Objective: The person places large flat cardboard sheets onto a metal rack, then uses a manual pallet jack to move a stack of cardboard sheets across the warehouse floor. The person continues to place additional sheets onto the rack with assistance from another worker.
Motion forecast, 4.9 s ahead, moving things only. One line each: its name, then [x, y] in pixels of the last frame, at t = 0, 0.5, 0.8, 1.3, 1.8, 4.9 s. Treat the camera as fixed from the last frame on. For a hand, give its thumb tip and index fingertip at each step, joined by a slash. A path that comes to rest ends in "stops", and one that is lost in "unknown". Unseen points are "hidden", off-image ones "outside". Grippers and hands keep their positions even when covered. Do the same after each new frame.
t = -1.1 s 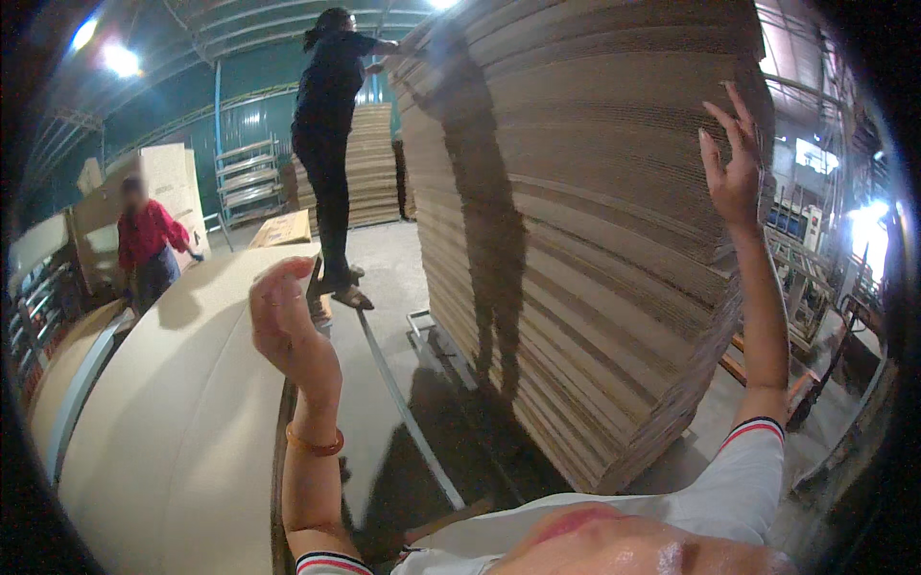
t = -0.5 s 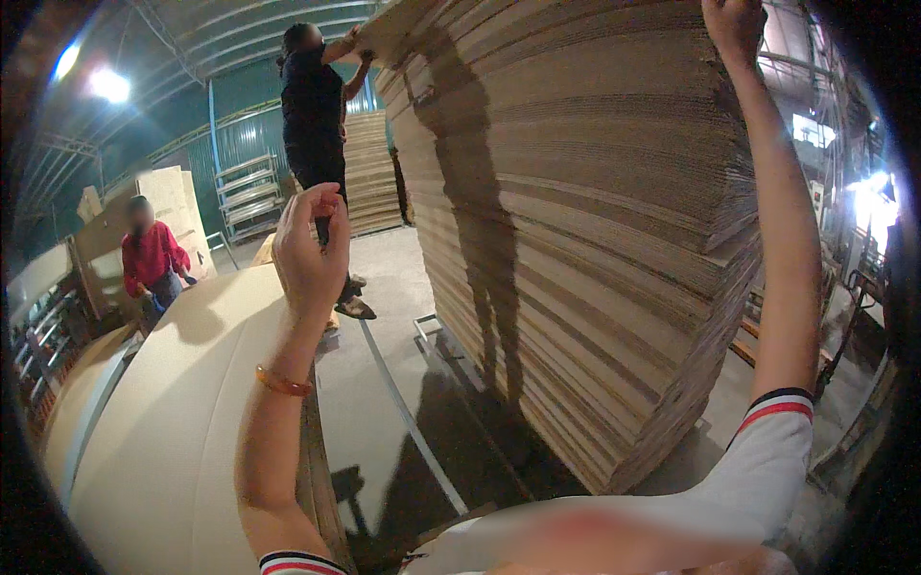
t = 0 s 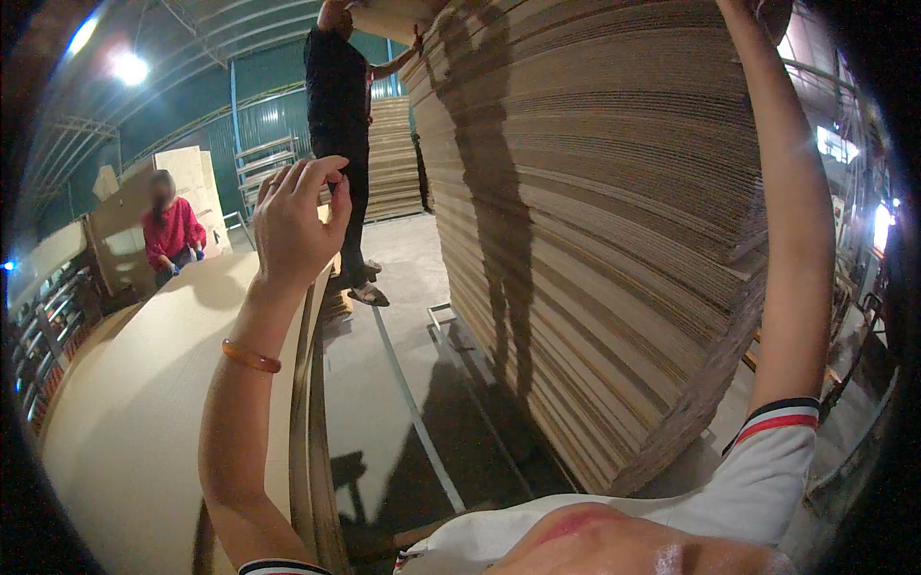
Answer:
bundle of large flat cardboard sheets: [406, 5] [394, 0] outside outside outside hidden
left hand: [340, 183]/[339, 160] [325, 168]/[327, 150] [301, 140]/[301, 124] [299, 116]/[300, 102] [283, 54]/[285, 35] [325, 162]/[238, 132]

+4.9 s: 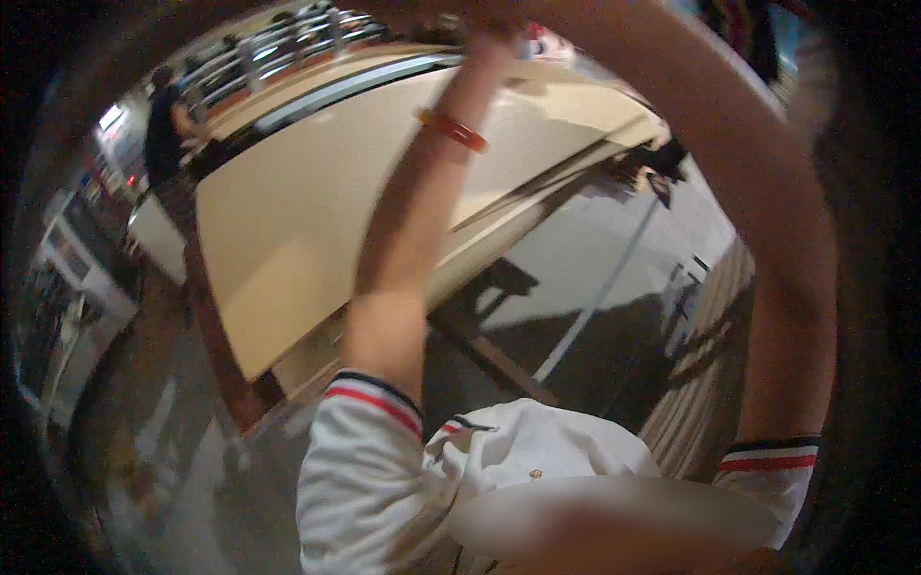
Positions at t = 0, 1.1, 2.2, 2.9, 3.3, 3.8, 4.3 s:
bundle of large flat cardboard sheets: hidden [341, 204] [424, 131] stops
left hand: [683, 7]/outside [501, 354]/[503, 351] [578, 465]/[582, 465] [569, 460]/[571, 460] [570, 459]/[573, 459] stops
right hand: [368, 12]/outside [373, 347]/[328, 306] unknown

